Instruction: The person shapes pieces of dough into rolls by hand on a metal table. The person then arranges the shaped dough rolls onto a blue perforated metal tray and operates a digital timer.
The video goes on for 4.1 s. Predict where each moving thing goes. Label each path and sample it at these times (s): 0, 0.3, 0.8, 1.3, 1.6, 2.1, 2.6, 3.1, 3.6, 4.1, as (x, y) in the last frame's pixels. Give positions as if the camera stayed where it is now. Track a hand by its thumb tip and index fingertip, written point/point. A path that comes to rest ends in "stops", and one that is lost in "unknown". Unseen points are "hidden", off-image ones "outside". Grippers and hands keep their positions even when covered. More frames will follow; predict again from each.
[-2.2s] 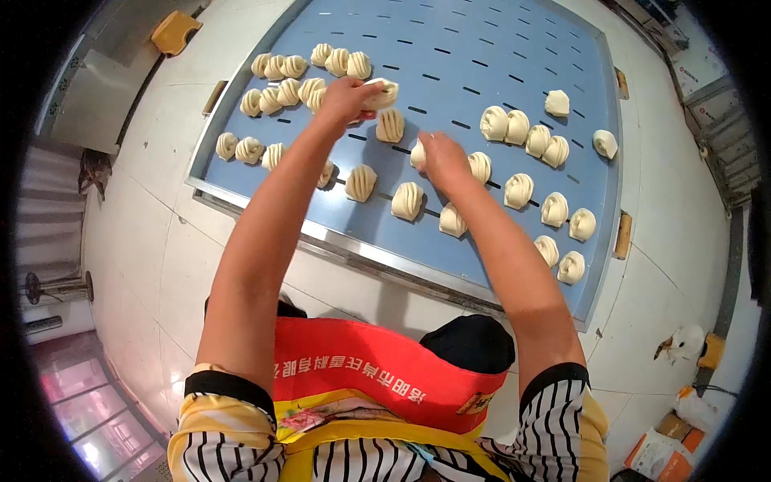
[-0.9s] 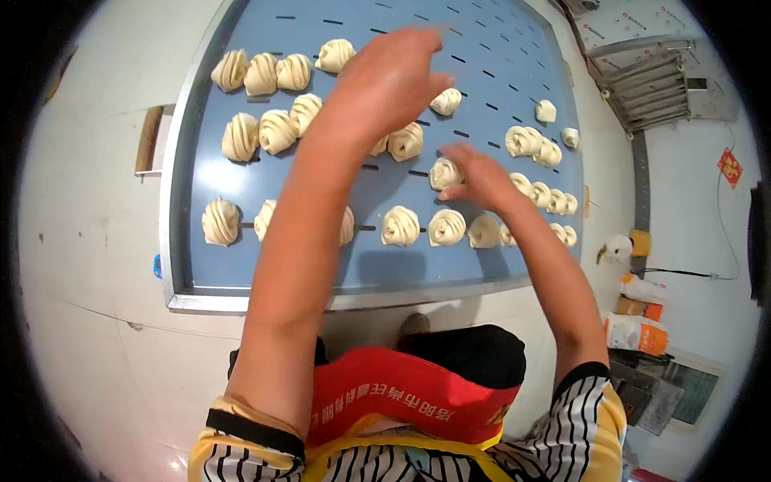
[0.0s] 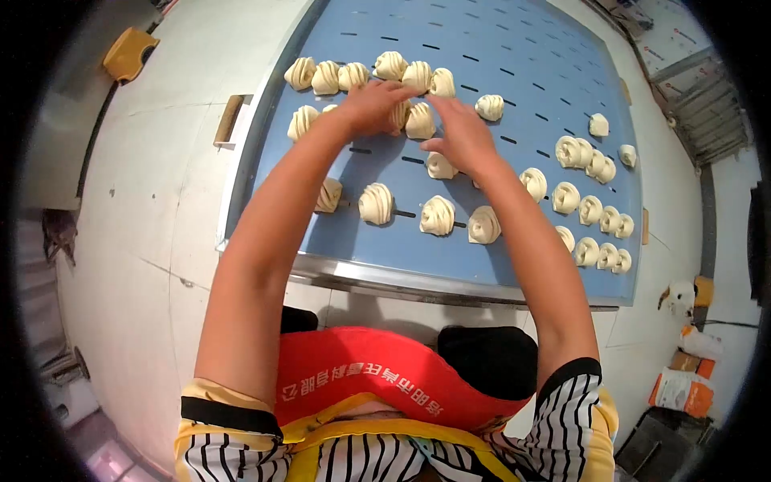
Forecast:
twisted dough roll: (300, 74) (300, 74) (300, 74) (300, 74) (300, 74) (300, 74) (300, 74) (304, 61) (311, 79) (307, 95)
twisted dough roll: (326, 78) (326, 78) (326, 78) (326, 78) (326, 78) (326, 78) (326, 78) (326, 80) (347, 56) (347, 56)
twisted dough roll: (304, 123) (304, 123) (304, 123) (295, 127) (289, 130) (272, 136) (285, 139) stops
twisted dough roll: (330, 112) (328, 116) (324, 123) (309, 105) (293, 100) (293, 100) (313, 107) (321, 104) (321, 104) (341, 97)
twisted dough roll: (361, 110) (361, 110) (361, 110) (356, 113) (326, 142) (331, 141) stops
twisted dough roll: (395, 116) (377, 91) (345, 86) stops
twisted dough roll: (419, 120) (406, 113) (380, 142) (392, 149) stops
left hand: (393, 131)/(417, 92) (382, 105)/(394, 75) (329, 134)/(346, 94) (314, 119)/(315, 97) (298, 138)/(298, 107) (258, 98)/(270, 61) (274, 151)/(292, 126) (289, 74)/(304, 52) (294, 74)/(303, 61) (290, 96)/(304, 76)
right hand: (430, 145)/(432, 98) (418, 132)/(424, 101) (383, 163)/(392, 131) (358, 122)/(352, 100) (326, 157)/(328, 128) (282, 148)/(279, 118) (318, 121)/(301, 93) (336, 93)/(318, 67) (320, 86)/(314, 57) (338, 109)/(344, 82)

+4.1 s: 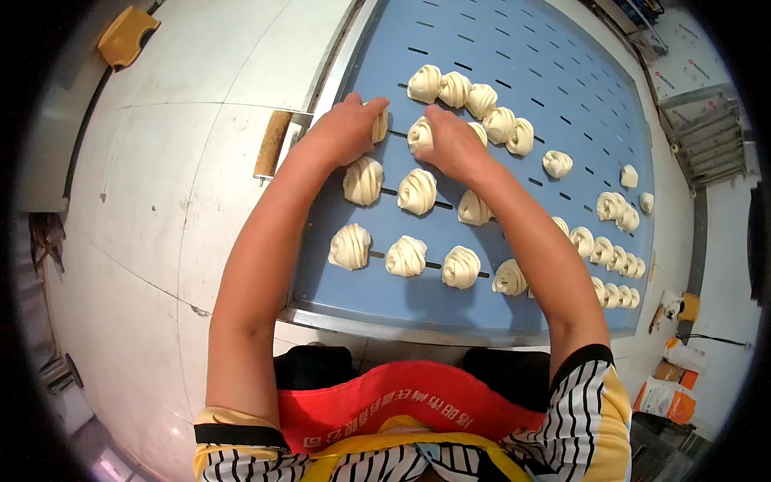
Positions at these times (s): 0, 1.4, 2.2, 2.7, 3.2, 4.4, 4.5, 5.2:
twisted dough roll: (519, 135) (519, 135) (519, 135) (526, 161) (523, 168) stops
twisted dough roll: (476, 135) (468, 154) (484, 159) (494, 162) (500, 162) (513, 167) (514, 167) (520, 169)
twisted dough roll: (557, 164) (557, 164) (557, 164) (557, 164) (557, 164) (555, 186) stops
twisted dough roll: (608, 205) (608, 205) (608, 205) (608, 205) (608, 205) (608, 205) (608, 205) (582, 202)
left hand: (366, 127)/(382, 104) (388, 129)/(405, 95) (421, 152)/(443, 120) (478, 165)/(492, 141) (476, 173)/(495, 141) (479, 172)/(500, 141) stops
right hand: (422, 153)/(430, 120) (470, 167)/(470, 134) (478, 164)/(489, 131) (520, 176)/(530, 144) (544, 163)/(563, 135) (552, 193)/(562, 182) (569, 198)/(581, 174) (580, 213)/(586, 189)

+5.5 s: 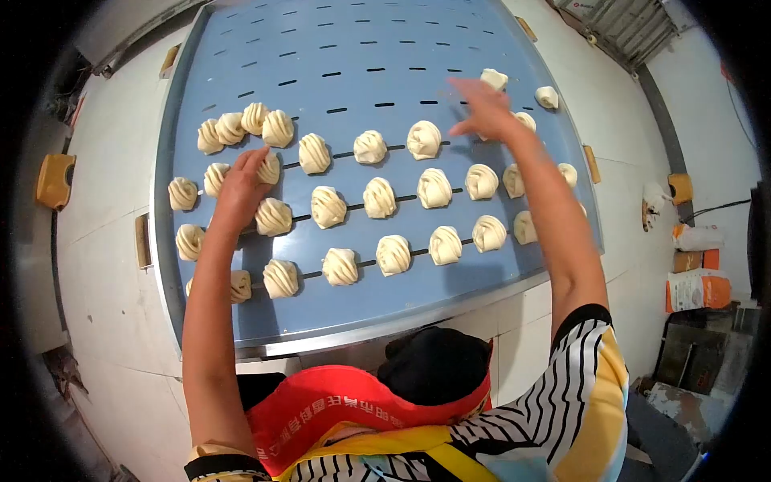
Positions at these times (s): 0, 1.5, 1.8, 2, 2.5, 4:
twisted dough roll: (525, 123) (517, 127) (529, 128) (526, 139) (519, 138) (519, 138)
twisted dough roll: (547, 98) (547, 98) (547, 98) (547, 98) (546, 96) (561, 139)
right hand: (463, 133)/(452, 87) (520, 128)/(518, 91) (536, 142)/(531, 115) (537, 150)/(529, 124) (554, 99)/(551, 79) (557, 147)/(560, 129)

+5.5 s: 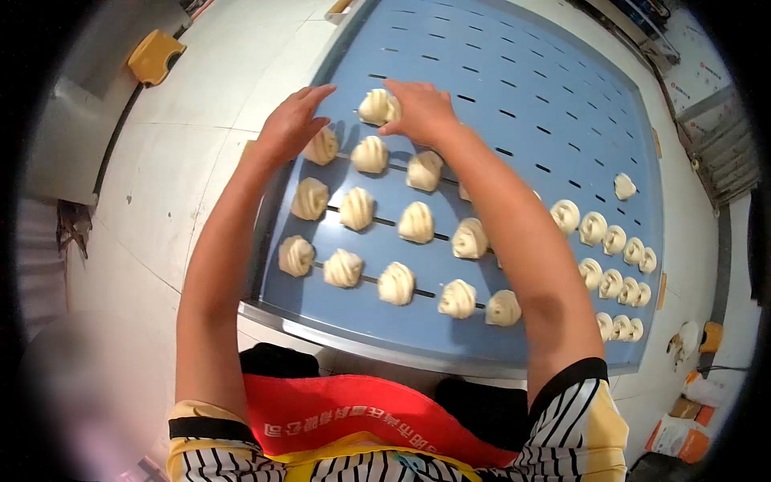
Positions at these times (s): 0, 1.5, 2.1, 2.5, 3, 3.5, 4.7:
twisted dough roll: (457, 142) (457, 142) (457, 142) (477, 133) (499, 132) (493, 142) (482, 135)
right hand: (384, 131)/(391, 82) (379, 123)/(385, 99) (438, 141)/(419, 109) (468, 146)/(481, 110) (436, 133)/(435, 104) (484, 150)/(486, 113) (617, 177)/(624, 176)

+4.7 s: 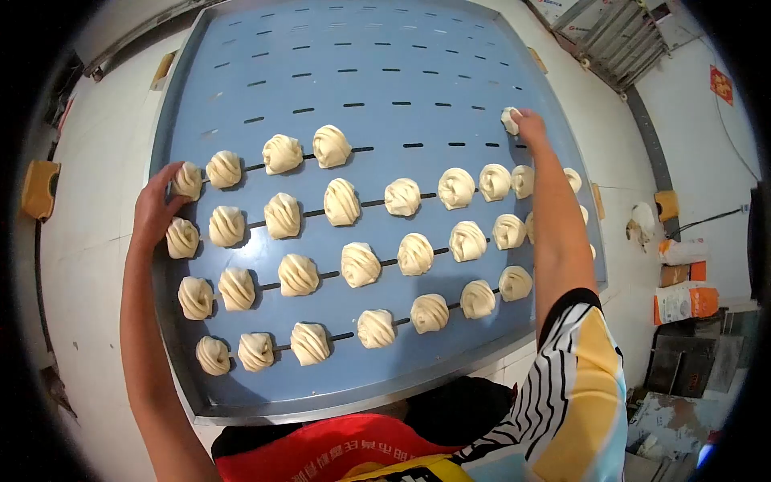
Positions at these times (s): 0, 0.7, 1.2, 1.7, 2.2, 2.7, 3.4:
blue digital timer: hidden hidden hidden (190, 375) (190, 375) (193, 371) (256, 394)
twisted dough roll: (186, 181) (184, 183) (185, 182) (173, 194) (186, 182) stops
twisted dough roll: (511, 119) (384, 143) (383, 146) (390, 144) stops
left hand: (180, 199)/(179, 162) (180, 199)/(176, 164) (183, 198)/(179, 164) (98, 290)/(89, 270) (200, 397)/(162, 378) (192, 380)/(175, 356) (278, 423)/(178, 367)
right hand: (504, 114)/(512, 109) (394, 161)/(387, 123) (386, 154)/(389, 117) (173, 207)/(169, 170) (153, 249)/(124, 208) (270, 455)/(232, 419) (308, 439)/(293, 418)

